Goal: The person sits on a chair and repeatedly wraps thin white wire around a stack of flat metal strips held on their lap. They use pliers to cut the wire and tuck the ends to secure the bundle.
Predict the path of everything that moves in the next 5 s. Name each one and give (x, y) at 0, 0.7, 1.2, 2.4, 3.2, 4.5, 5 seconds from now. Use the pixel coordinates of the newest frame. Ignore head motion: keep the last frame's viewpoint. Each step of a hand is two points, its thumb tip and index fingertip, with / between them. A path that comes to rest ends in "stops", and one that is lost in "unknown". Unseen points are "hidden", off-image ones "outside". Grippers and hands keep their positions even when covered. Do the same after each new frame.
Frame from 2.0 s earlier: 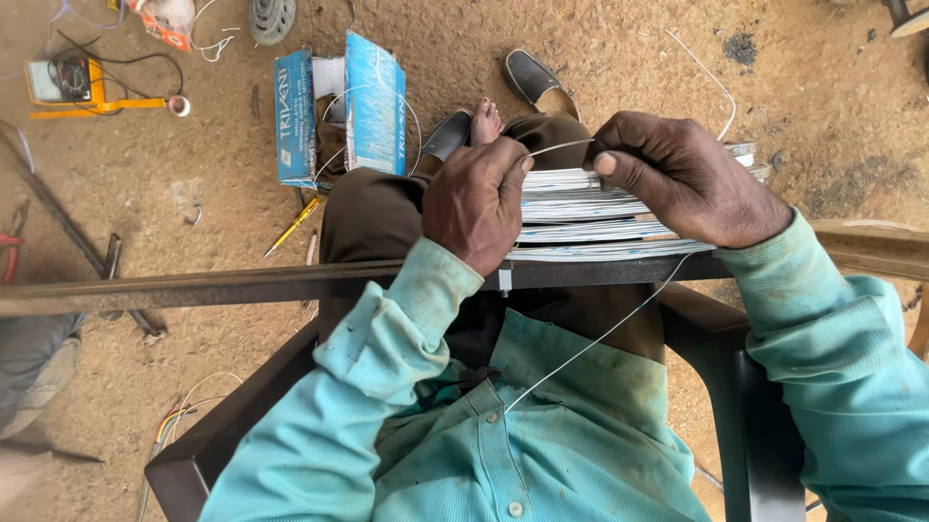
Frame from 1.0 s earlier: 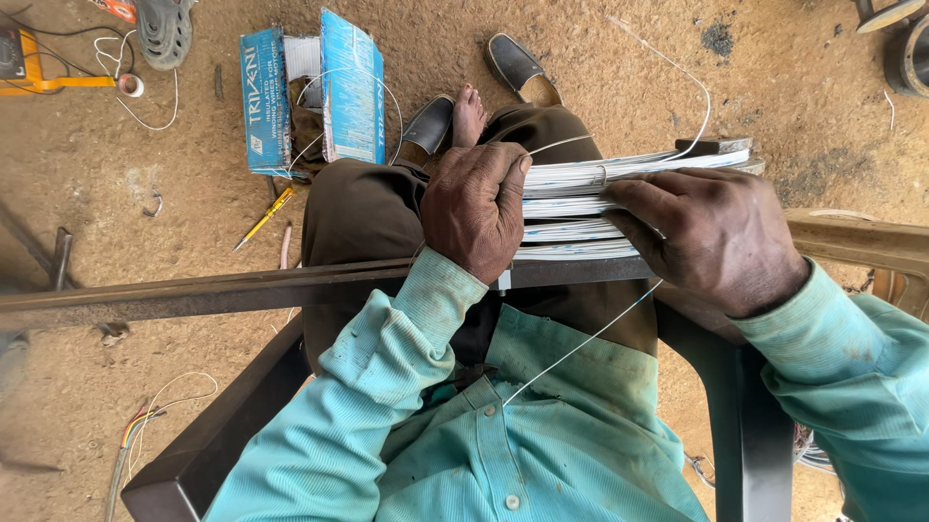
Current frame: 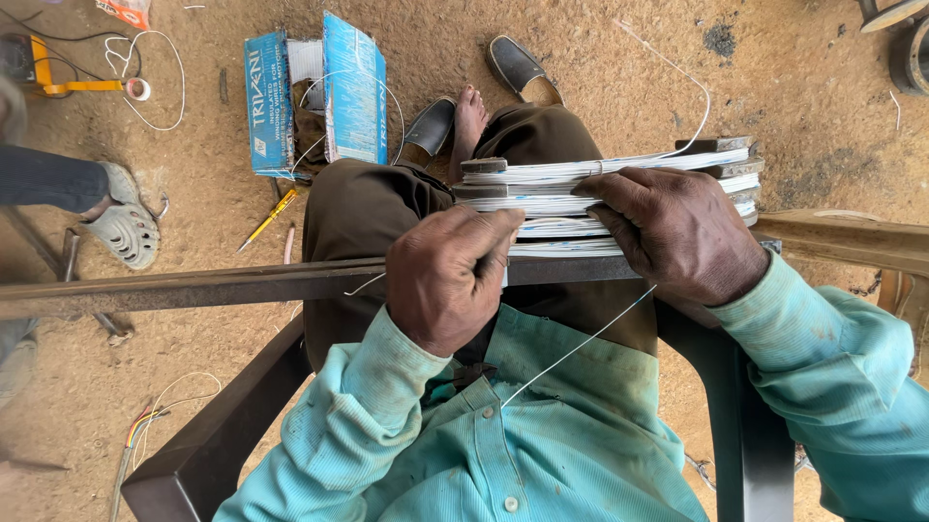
short piece of white wire: (380, 276) (425, 280) (428, 265) (443, 208) (462, 128) (460, 158) (459, 159)
left hand: (518, 229)/(520, 209) (543, 236)/(546, 216) (543, 242)/(546, 230) (573, 242)/(553, 249) (581, 193)/(560, 207) (569, 208)/(555, 217) (562, 197)/(561, 208)
right hand: (597, 216)/(584, 182) (593, 212)/(584, 175) (595, 202)/(589, 181) (606, 202)/(608, 186) (611, 201)/(613, 184) stops

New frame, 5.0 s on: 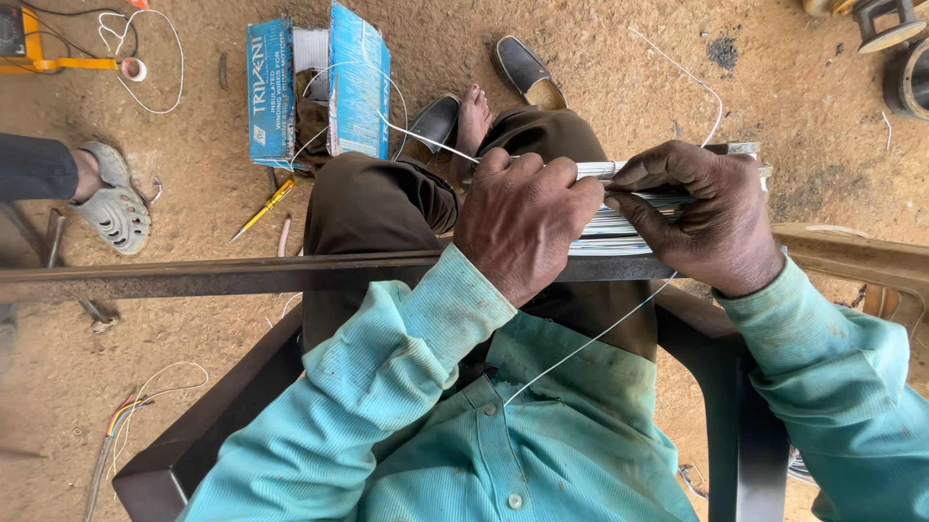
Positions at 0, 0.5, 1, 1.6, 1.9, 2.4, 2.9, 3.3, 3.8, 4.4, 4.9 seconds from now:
metal winding frame with white wire coils: (604, 218) (599, 215) (598, 226) (608, 226) (610, 223) (610, 229) (609, 232) (604, 232) (602, 231) (620, 233) (608, 231)
short piece of white wire: (470, 158) (460, 156) (456, 214) (454, 222) (457, 224) (447, 220) (457, 147) (461, 213) (463, 210) (484, 158) (464, 146)
left hand: (573, 199)/(572, 209) (575, 187)/(563, 202) (570, 228)/(568, 230) (566, 234)/(569, 234) (571, 236)/(579, 219) (560, 239)/(560, 223) (579, 173)/(565, 188) (574, 255)/(558, 262) (568, 262)/(552, 270) (595, 222)/(571, 235) (587, 193)/(577, 183)
right hand: (617, 201)/(626, 183) (618, 202)/(628, 192) (615, 216)/(619, 198) (604, 209)/(584, 175) (607, 206)/(594, 177) (608, 229)/(576, 207) (598, 231)/(573, 194) (598, 227)/(572, 199) (602, 225)/(581, 202) (606, 228)/(576, 199) (602, 227)/(576, 193)

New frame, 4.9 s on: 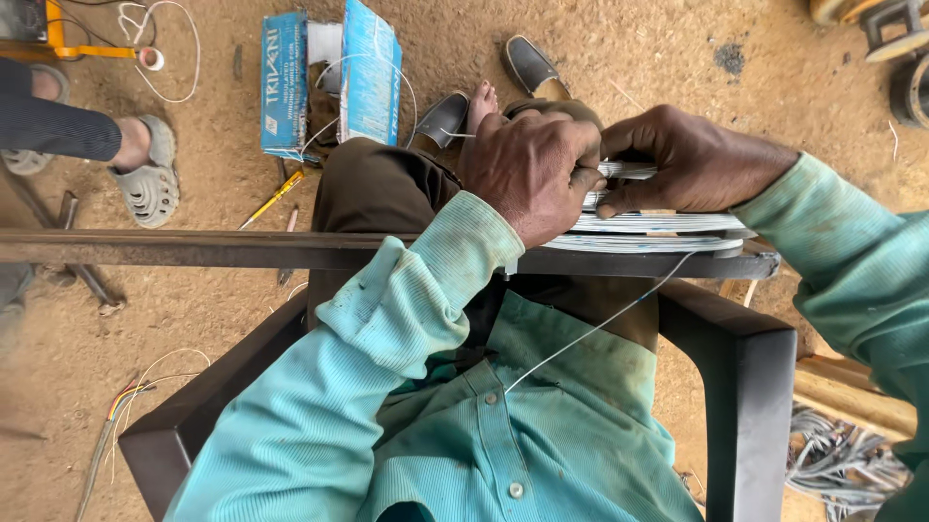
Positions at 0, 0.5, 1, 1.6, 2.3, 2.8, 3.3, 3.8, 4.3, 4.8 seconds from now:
metal winding frame with white wire coils: (610, 220) (593, 203) (579, 205) (583, 202) (601, 207) (616, 210) (620, 212) (613, 213) stops
short piece of white wire: (467, 135) (493, 136) (494, 127) (548, 112) (527, 108) (528, 96) (524, 104) (522, 108) (516, 115) (538, 97)
green-handled pliers: hidden hidden (416, 346) (402, 334) (409, 281) (507, 180) (535, 175) (544, 183) stops
left hand: (590, 182)/(580, 172) (484, 323)/(466, 309) (419, 385)/(416, 320) (385, 368)/(389, 358) (460, 329)/(475, 295) (454, 182)/(465, 147) (486, 173)/(497, 124) (499, 173)/(507, 100) (492, 178)/(490, 139) (493, 184)/(487, 148)
right hand: (604, 216)/(578, 183) (589, 175)/(564, 150) (581, 185)/(580, 167) (588, 166)/(597, 163) (595, 174)/(591, 163) (598, 175)/(593, 164) (597, 178)/(592, 167) (593, 179)/(585, 170) (592, 181)/(584, 169) (599, 181)/(591, 174)

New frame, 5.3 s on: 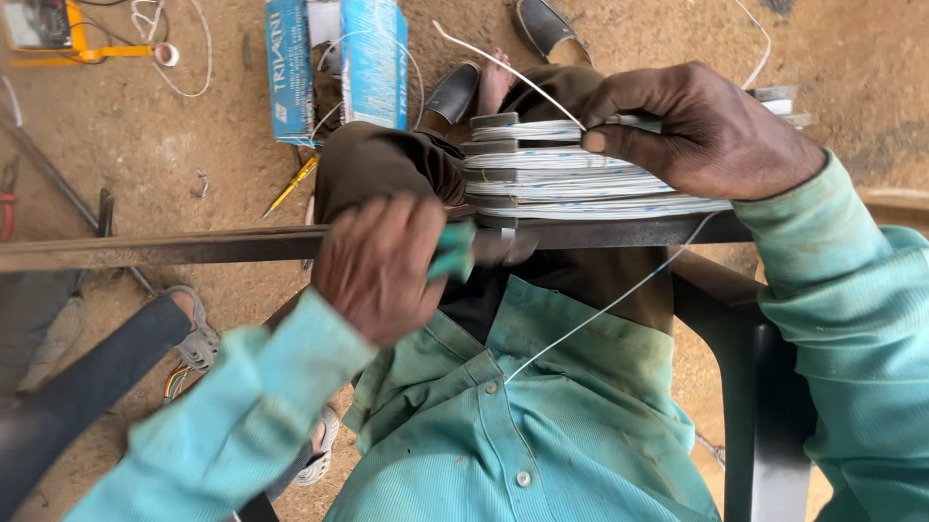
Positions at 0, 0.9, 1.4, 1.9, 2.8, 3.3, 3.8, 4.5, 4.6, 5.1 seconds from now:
metal winding frame with white wire coils: (598, 177) (595, 176) (595, 155) (603, 155) (588, 153) stops
short piece of white wire: (514, 71) (546, 88) (508, 67) (513, 62) (502, 67) (514, 203) (546, 190) (568, 181) (567, 182) (576, 180)
green-handled pliers: (467, 249) (444, 326) (444, 326) (444, 326) (444, 326) (444, 326) hidden hidden hidden hidden
left hand: (452, 260)/(423, 241) (503, 93)/(497, 106) (489, 85)/(486, 89) (488, 87)/(486, 96) (483, 81)/(486, 89) (505, 212)/(500, 208) (529, 210)/(518, 217) (536, 203)/(529, 214) (536, 201)/(529, 213) (545, 200)/(528, 215)
right hand: (593, 150)/(585, 138) (592, 154)/(595, 136) (646, 181)/(649, 165) (637, 188)/(630, 154) (589, 178)/(589, 153) (608, 190)/(596, 161) (606, 181)/(601, 153) (611, 168)/(605, 145) stops

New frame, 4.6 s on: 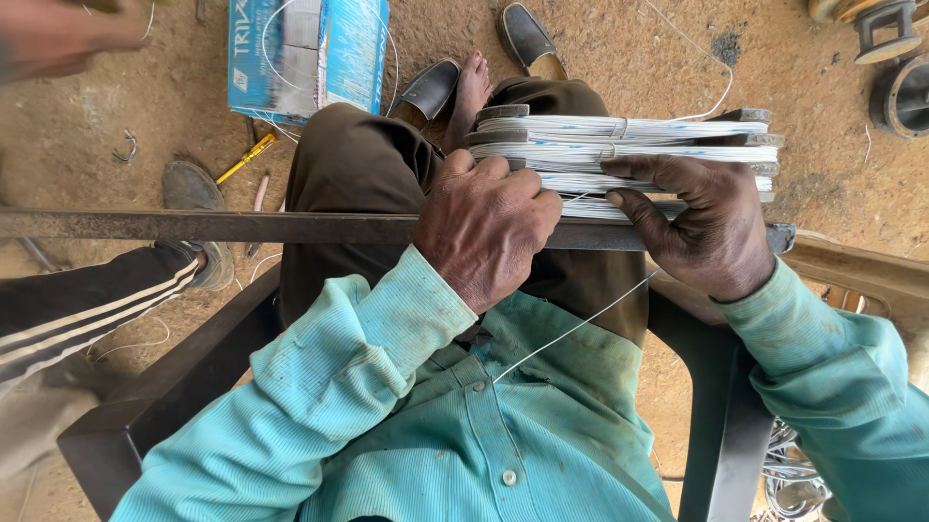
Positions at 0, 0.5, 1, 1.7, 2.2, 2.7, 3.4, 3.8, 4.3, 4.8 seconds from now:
metal winding frame with white wire coils: (598, 167) (597, 171) (632, 172) (603, 170) stops
short piece of white wire: (573, 199) (581, 198) (587, 198) (596, 199) (586, 202) (590, 199) (585, 202) stops
left hand: (539, 215)/(531, 225) (548, 214)/(529, 227) (609, 165)/(595, 173) (565, 209)/(551, 225) (563, 226)/(566, 203) (564, 224)/(568, 201) (563, 224)/(566, 201) (560, 222)/(566, 199) stops
right hand: (618, 194)/(615, 168) (617, 195)/(618, 168) (624, 196)/(625, 168) (615, 208)/(633, 181) (615, 197)/(626, 176) (614, 187)/(623, 169) stops

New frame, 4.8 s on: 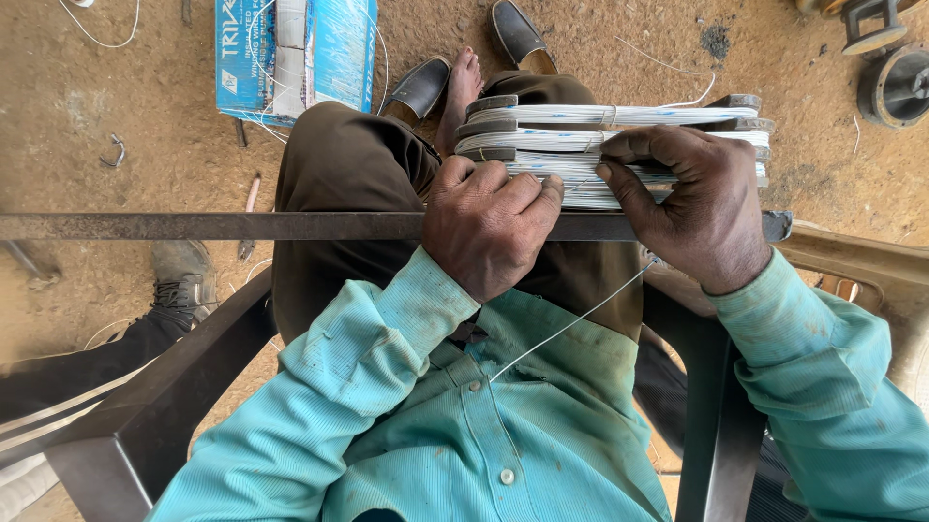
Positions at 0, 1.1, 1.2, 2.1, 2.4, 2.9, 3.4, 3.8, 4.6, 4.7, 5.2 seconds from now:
short piece of white wire: (572, 188) (587, 154) (587, 154) (590, 179) (598, 150) (589, 151) (587, 156) (591, 149) (589, 159) (590, 158) (598, 146)
left hand: (550, 206)/(554, 183) (554, 192)/(553, 176) (552, 200)/(551, 184) (573, 223)/(558, 225) (581, 157)/(573, 153) (572, 140)/(563, 143) (578, 154)/(562, 151) (576, 166)/(556, 157) (579, 170)/(567, 159) (578, 176)/(568, 163) (588, 156)/(575, 151)
right hand: (605, 168)/(615, 153) (608, 181)/(605, 163) (608, 179)/(606, 164) (601, 163)/(611, 147) (607, 162)/(616, 154) (603, 161)/(618, 162) (597, 187)/(600, 175) (636, 149)/(657, 81) (600, 185)/(579, 156) (605, 192)/(574, 157) (593, 190)/(579, 154)

